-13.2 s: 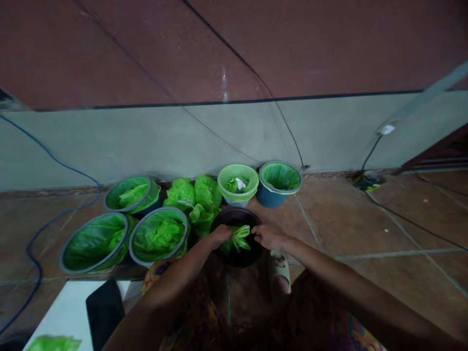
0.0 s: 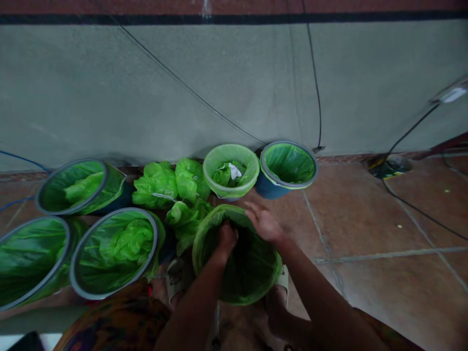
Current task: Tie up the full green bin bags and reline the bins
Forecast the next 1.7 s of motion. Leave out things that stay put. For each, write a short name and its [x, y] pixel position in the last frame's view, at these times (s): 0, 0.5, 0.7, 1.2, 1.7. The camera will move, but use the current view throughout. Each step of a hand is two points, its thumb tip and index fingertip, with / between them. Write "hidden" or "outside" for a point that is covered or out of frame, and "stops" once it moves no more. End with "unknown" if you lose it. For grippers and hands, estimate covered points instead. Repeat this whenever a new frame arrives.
green plastic bin bag: [238, 255] [240, 265] [242, 266] [237, 262] [236, 264]
left hand: [234, 229]/[231, 224] [246, 237]/[245, 239] [219, 211]/[222, 210] [208, 216]/[210, 213] [199, 219]/[201, 216]
right hand: [247, 212]/[245, 204] [238, 215]/[237, 204] [229, 212]/[227, 209] stops

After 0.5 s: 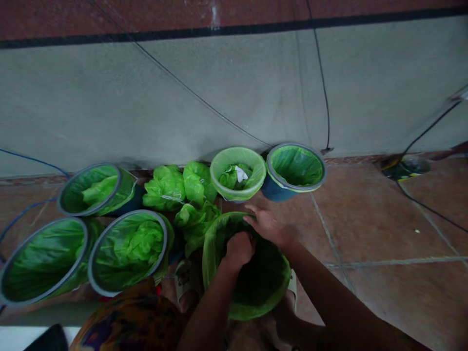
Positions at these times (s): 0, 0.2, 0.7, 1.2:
left hand: [252, 239]/[252, 241] [226, 214]/[229, 213] [215, 218]/[217, 215] [207, 221]/[208, 218]
right hand: [245, 217]/[243, 207] [236, 215]/[233, 211] stops

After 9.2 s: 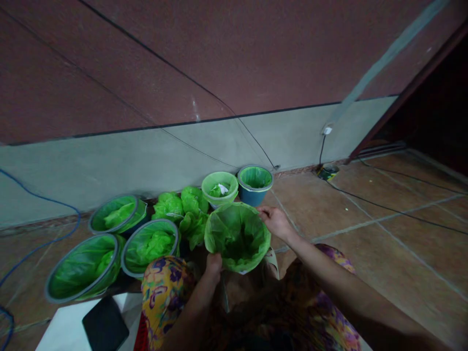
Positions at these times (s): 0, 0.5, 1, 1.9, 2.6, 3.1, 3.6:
green plastic bin bag: [238, 237] [232, 229] [235, 230] [233, 228] [238, 224] stops
dark plastic bucket: [238, 240] [233, 232] [236, 233] [234, 231] [239, 227] stops

